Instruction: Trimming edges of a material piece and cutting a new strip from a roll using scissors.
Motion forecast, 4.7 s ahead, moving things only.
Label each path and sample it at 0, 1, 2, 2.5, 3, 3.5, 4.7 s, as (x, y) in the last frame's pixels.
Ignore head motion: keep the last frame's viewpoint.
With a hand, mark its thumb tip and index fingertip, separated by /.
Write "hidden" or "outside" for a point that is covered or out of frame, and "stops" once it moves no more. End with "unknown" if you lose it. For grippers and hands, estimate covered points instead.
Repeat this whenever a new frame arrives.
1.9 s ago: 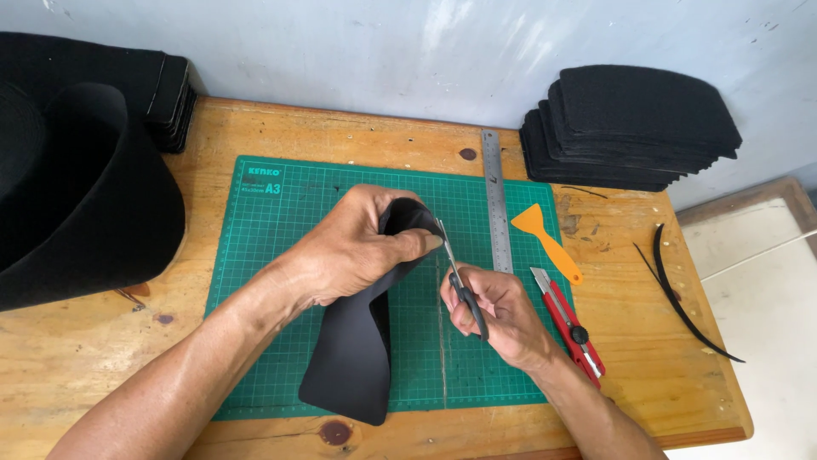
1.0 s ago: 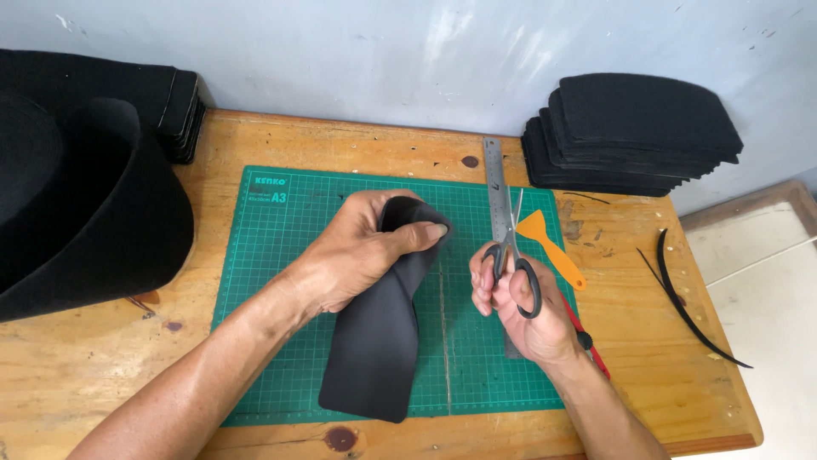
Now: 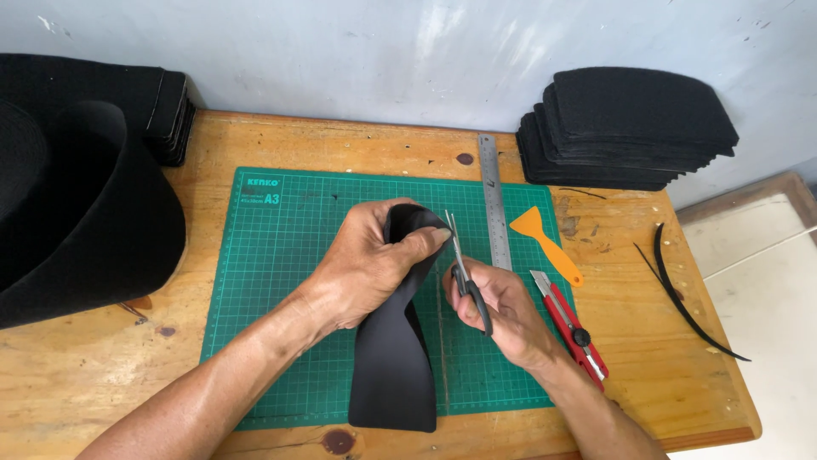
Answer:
black rectangular material piece: (394, 322) (416, 323) (430, 314) (429, 319) (435, 326) (432, 317) (433, 317)
black-handled scissors: (463, 273) (508, 240) (460, 268) (461, 268) (464, 268) (452, 273) (453, 272)
left hand: (438, 234)/(438, 242) (439, 223)/(436, 232) (432, 210)/(431, 225) (439, 217)/(440, 229) (442, 224)/(440, 241) (431, 211)/(425, 235) (427, 215)/(425, 234)
right hand: (454, 301)/(453, 315) (494, 261)/(473, 261) (444, 293)/(447, 309) (451, 284)/(445, 306) (445, 282)/(439, 302) (430, 289)/(421, 299) (434, 289)/(450, 316)

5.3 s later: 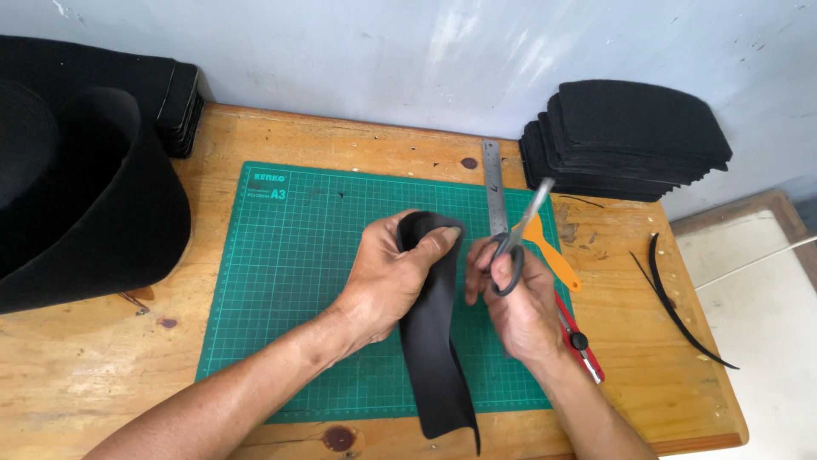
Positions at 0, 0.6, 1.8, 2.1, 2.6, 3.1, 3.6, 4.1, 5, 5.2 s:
black rectangular material piece: (429, 327) (404, 325) (389, 319) (386, 318) (383, 317) (382, 318) (379, 318) (376, 317) stops
black-handled scissors: (513, 240) (504, 248) (470, 268) (467, 267) (465, 268) stops
left hand: (450, 228)/(445, 242) (447, 229)/(444, 241) (454, 238)/(445, 209) (447, 236)/(440, 203) (451, 235)/(435, 201) (449, 235)/(431, 202) (441, 236)/(427, 201) (437, 238)/(425, 202) stops
right hand: (500, 254)/(479, 262) (497, 261)/(477, 273) (464, 293)/(456, 311) (460, 292)/(452, 312) (455, 290)/(452, 314) (456, 293)/(449, 313) (453, 297)/(456, 318) (453, 300)/(458, 320) (459, 297)/(464, 321) (454, 297)/(467, 319)

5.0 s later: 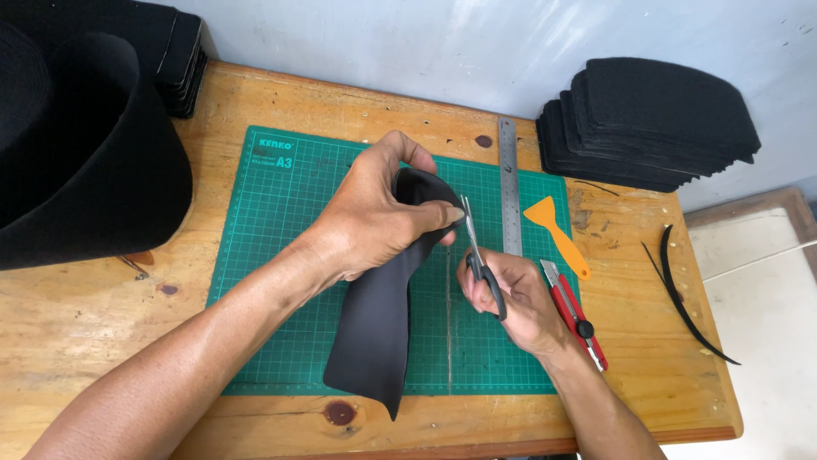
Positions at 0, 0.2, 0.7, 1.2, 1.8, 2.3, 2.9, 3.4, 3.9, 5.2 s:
black rectangular material piece: (382, 293) (381, 292) (378, 338) (378, 295) (402, 277) (382, 264) (380, 269) (382, 280) (396, 295) (399, 293)
black-handled scissors: (477, 257) (477, 257) (503, 239) (493, 231) (491, 243) (477, 252) (473, 253) (473, 255) (483, 257) (482, 257)
left hand: (452, 216)/(442, 176) (449, 214)/(440, 177) (472, 278)/(459, 232) (430, 225)/(428, 233) (467, 219)/(452, 240) (444, 201)/(455, 210) (446, 205)/(456, 216) (446, 211)/(457, 224) (465, 218)/(475, 231) (474, 216)/(485, 234)
right hand: (472, 280)/(474, 305) (467, 280)/(478, 303) (476, 267)/(488, 227) (475, 260)/(495, 229) (470, 275)/(482, 251) (463, 274)/(475, 296) (456, 278)/(471, 299) (456, 281)/(468, 304) (470, 286)/(466, 299) (464, 283)/(462, 302)

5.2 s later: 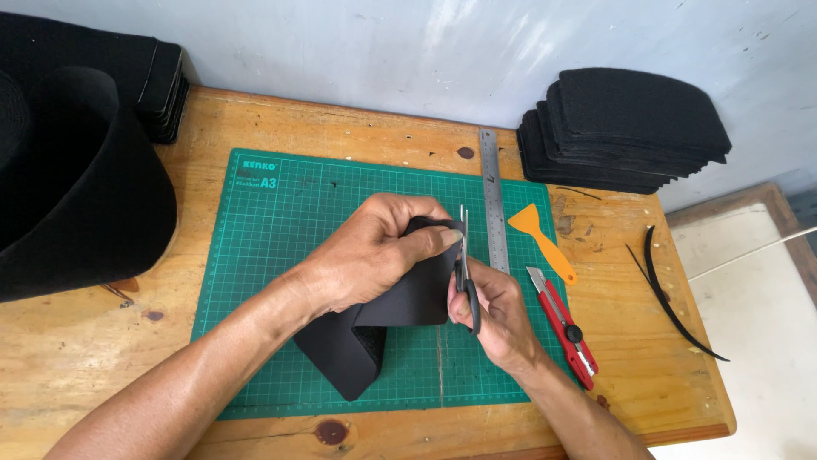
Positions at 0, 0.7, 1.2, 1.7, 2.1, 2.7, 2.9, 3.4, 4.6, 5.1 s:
black rectangular material piece: (383, 309) (363, 299) (343, 295) (344, 295) (337, 295) (321, 291) stops
black-handled scissors: (465, 268) (460, 272) (454, 277) (451, 276) (449, 277) (447, 284) stops
left hand: (453, 230)/(464, 247) (440, 230)/(455, 241) (423, 238)/(446, 243) (418, 236)/(441, 240) (417, 236)/(442, 238) (403, 245)/(421, 256) (402, 246)/(420, 258) (402, 253)/(409, 266) (406, 256)/(419, 266) (404, 252)/(412, 265)
right hand: (448, 295)/(448, 314) (447, 301)/(446, 312) (445, 307)/(452, 319) (443, 303)/(447, 318) (443, 307)/(452, 322) (437, 314)/(452, 328) (435, 317)/(450, 330) stops

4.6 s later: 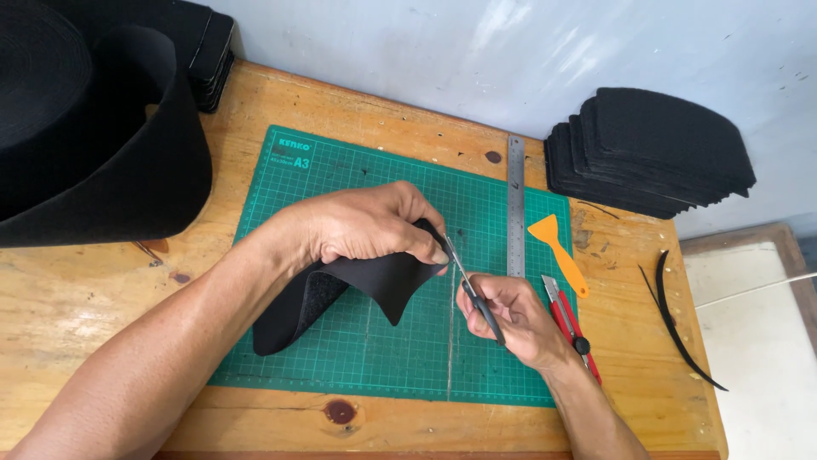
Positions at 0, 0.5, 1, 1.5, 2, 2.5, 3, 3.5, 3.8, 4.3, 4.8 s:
black rectangular material piece: (349, 272) (349, 270) (346, 271) (390, 278) (408, 278) (411, 285) stops
black-handled scissors: (471, 289) (467, 286) (466, 288) (548, 243) (502, 261) (491, 262) (490, 264) (492, 265) (491, 263) (493, 266) (496, 269)
left hand: (436, 250)/(447, 261) (436, 246)/(442, 259) (434, 250)/(437, 263) (473, 225)/(448, 238) (481, 209)/(464, 228) (487, 218)/(474, 235) (485, 214)/(476, 234) (478, 221)/(484, 231) (479, 219)/(486, 232) stops
right hand: (457, 316)/(468, 325) (453, 317)/(466, 329) (449, 318)/(475, 332) (548, 274)/(504, 273) (486, 287)/(486, 294) (479, 279)/(476, 293) (473, 286)/(475, 297) (470, 291)/(473, 301) (470, 289)/(477, 304) (476, 293)/(476, 308) (488, 289)/(480, 309)

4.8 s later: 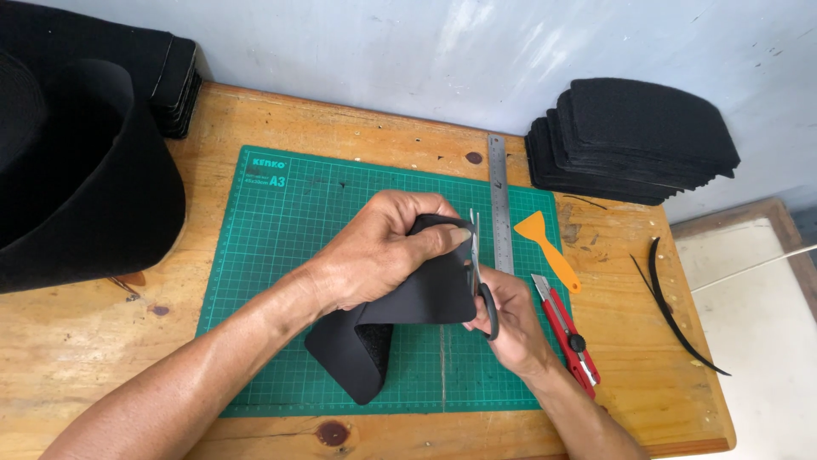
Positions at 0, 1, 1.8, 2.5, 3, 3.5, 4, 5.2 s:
black rectangular material piece: (391, 305) (379, 299) (371, 300) (362, 301) (359, 295) (366, 281) (366, 283) (388, 292)
black-handled scissors: (477, 273) (471, 272) (469, 275) (467, 280) (468, 280) (513, 246) (510, 160) (505, 195)
left hand: (454, 231)/(466, 244) (452, 231)/(460, 239) (448, 235)/(460, 242) (443, 237)/(460, 244) (440, 237)/(456, 244) (429, 206)/(431, 224) (421, 197)/(421, 215) (427, 214)/(425, 208)
right hand: (470, 296)/(466, 316) (467, 300)/(458, 311) (464, 298)/(460, 316) (457, 310)/(463, 329) (462, 306)/(469, 327) (506, 262)/(497, 292) (482, 164)/(464, 187) (482, 213)/(483, 216)

